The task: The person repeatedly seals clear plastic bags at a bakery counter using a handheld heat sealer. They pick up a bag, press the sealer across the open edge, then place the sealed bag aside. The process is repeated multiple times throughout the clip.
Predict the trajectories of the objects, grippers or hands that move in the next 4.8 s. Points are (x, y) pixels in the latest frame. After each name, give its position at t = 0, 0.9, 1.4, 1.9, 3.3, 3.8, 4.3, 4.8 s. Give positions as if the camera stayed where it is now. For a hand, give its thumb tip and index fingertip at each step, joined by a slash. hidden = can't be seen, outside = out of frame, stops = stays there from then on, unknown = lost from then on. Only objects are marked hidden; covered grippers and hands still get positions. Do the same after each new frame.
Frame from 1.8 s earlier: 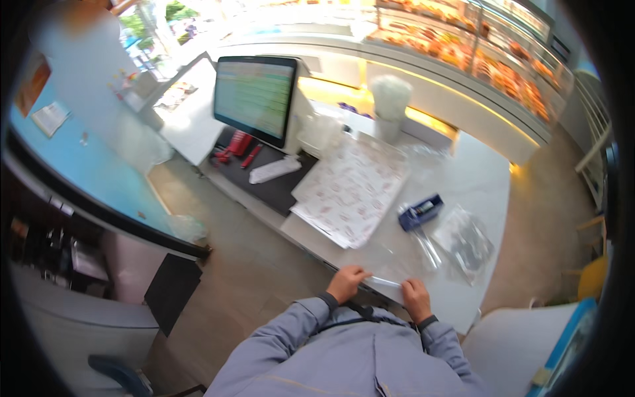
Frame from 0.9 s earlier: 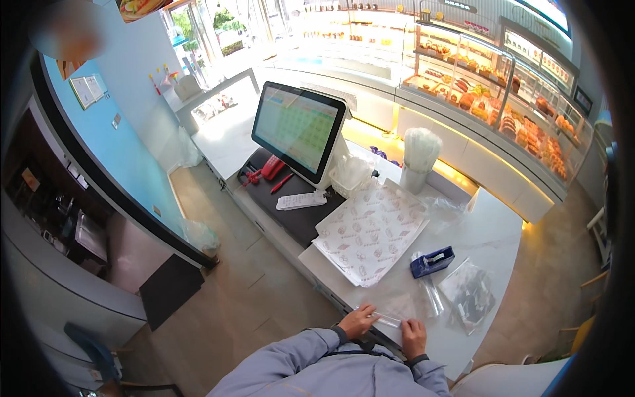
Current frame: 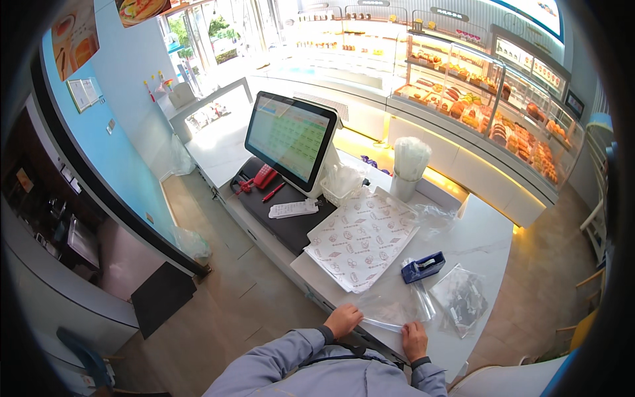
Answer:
right hand: (403, 331)/(405, 329) (396, 331)/(396, 325) (400, 331)/(401, 326) (405, 326)/(406, 323) (397, 335)/(399, 333) (386, 330)/(385, 326) (393, 332)/(393, 328) (394, 337)/(395, 329)

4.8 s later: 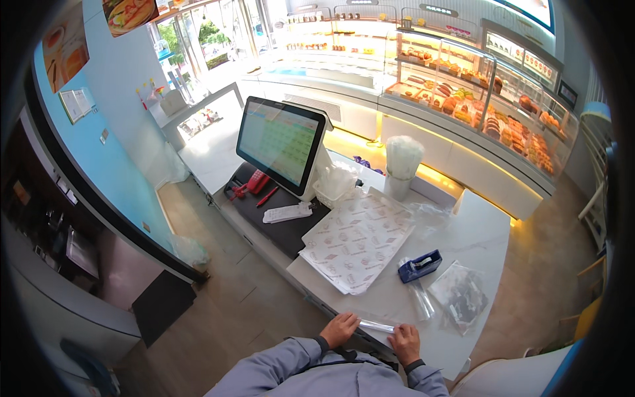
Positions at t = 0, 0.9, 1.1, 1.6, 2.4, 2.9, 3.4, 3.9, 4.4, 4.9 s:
clear plastic bag: (376, 327) (376, 319) (377, 321) (379, 321) (379, 323) (382, 332) (390, 328) (400, 317) (399, 325) (405, 324)
left hand: (351, 328)/(360, 319) (367, 323)/(372, 318) (359, 323)/(366, 317) (360, 324)/(363, 317) (363, 328)/(369, 316) (353, 330)/(367, 321) (368, 336)/(373, 337) (382, 327)/(388, 334) (381, 337)/(385, 346) (381, 344)/(384, 353)
right hand: (394, 336)/(395, 329) (382, 326)/(381, 321) (393, 329)/(392, 323) (397, 330)/(397, 325) (396, 326)/(397, 325) (399, 330)/(400, 326) (410, 324)/(411, 320) (395, 325)/(396, 315) (413, 311)/(407, 314) (444, 299)/(437, 302)

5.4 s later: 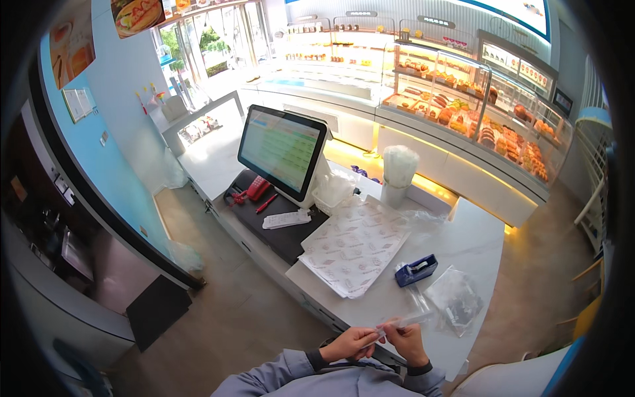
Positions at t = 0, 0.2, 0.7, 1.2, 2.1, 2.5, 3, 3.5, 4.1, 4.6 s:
clear plastic bag: (397, 326) (403, 324) (411, 317) (417, 315) (421, 315) (424, 284) (417, 295) (417, 297) stops
dark blue tape dispenser: (416, 271) (416, 271) (416, 271) (416, 271) (416, 271) (416, 271) (416, 272) (413, 254) (411, 269) (415, 267)
left hand: (377, 336)/(384, 343) (375, 340)/(383, 344) (370, 330)/(379, 326) (372, 327)/(377, 325) (383, 316)/(387, 315) (405, 292)/(412, 290) (406, 288)/(405, 264) (404, 273)/(396, 254) (399, 285)/(397, 266) (387, 289)/(392, 269)
right hand: (385, 330)/(380, 328) (396, 322)/(389, 325) (405, 316)/(399, 318) (405, 315)/(399, 318) (440, 327)/(449, 314) (417, 305)/(416, 301) (409, 291)/(413, 288) (407, 292)/(411, 290) (407, 289)/(412, 285) (439, 315)/(447, 310)

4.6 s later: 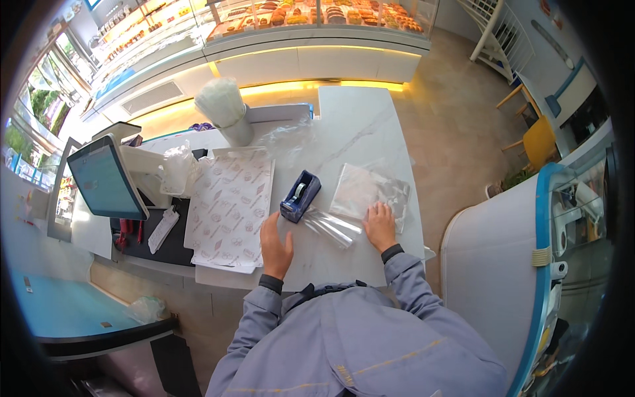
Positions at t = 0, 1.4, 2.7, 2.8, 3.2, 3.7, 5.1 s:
clear plastic bag: (370, 196) (304, 254) (303, 258) (307, 258) (304, 256) (310, 259) (316, 251)
left hand: (288, 235)/(276, 214) (283, 272)/(281, 271) (276, 282)/(264, 272) (294, 283)/(287, 272) (318, 271)/(316, 257) (291, 283)/(292, 272) (315, 270)/(314, 266)
right hand: (366, 219)/(371, 210) (317, 279)/(311, 272) (341, 271)/(334, 262) (342, 270)/(336, 261) (346, 264)/(339, 258) (345, 262)/(339, 257) (335, 261)/(335, 258)

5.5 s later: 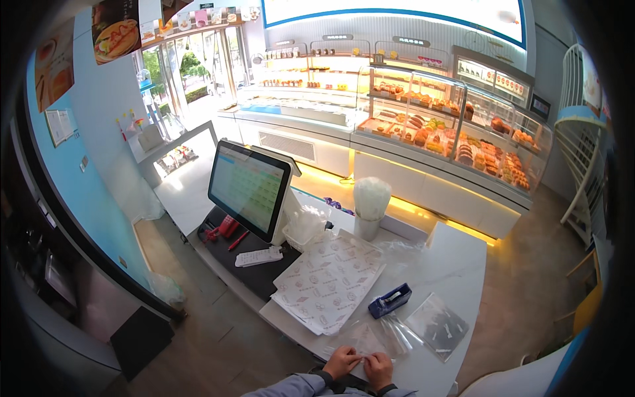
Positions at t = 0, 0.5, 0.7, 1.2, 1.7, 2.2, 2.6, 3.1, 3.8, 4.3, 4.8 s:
left hand: (359, 360)/(360, 357) (346, 358)/(346, 353) (345, 360)/(347, 353) (339, 356)/(343, 352) (343, 351)/(346, 347) (347, 355)/(350, 351) (342, 354)/(343, 349) (333, 355)/(337, 351) (350, 357)/(349, 355) (348, 358)/(347, 355) (337, 358)/(342, 351)
right hand: (367, 361)/(368, 359) (380, 363)/(382, 357) (378, 365)/(381, 358) (382, 363)/(382, 360) (380, 359)/(381, 357) (363, 358)/(363, 356) (382, 361)/(384, 357) (383, 364)/(384, 362) (370, 360)/(370, 359) (382, 363)/(383, 360) (382, 364)/(384, 360)

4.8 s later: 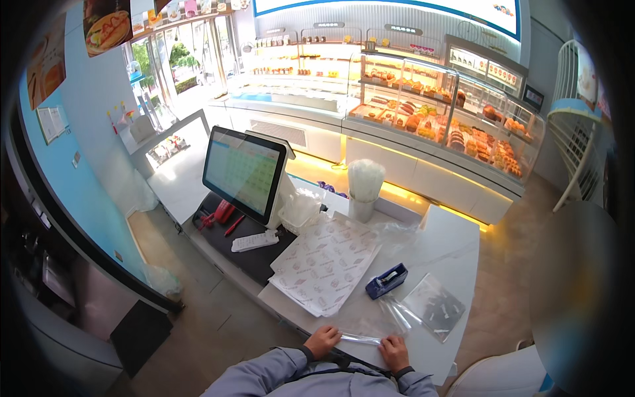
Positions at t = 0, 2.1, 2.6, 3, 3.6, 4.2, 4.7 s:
clear plastic bag: (360, 336) (358, 334) (356, 333) (358, 336) (358, 333) (357, 334) (375, 328)
left hand: (337, 342)/(341, 334) (339, 332)/(337, 330) (348, 336)/(350, 333) (336, 337)/(336, 334) (338, 331)/(338, 327) (337, 332)/(335, 327) (348, 328)/(350, 326)
right hand: (381, 347)/(383, 342) (377, 338)/(378, 336) (361, 339)/(359, 333) (379, 342)/(380, 336) (377, 338)/(378, 334) (374, 338)/(378, 335) (400, 325)/(403, 323)

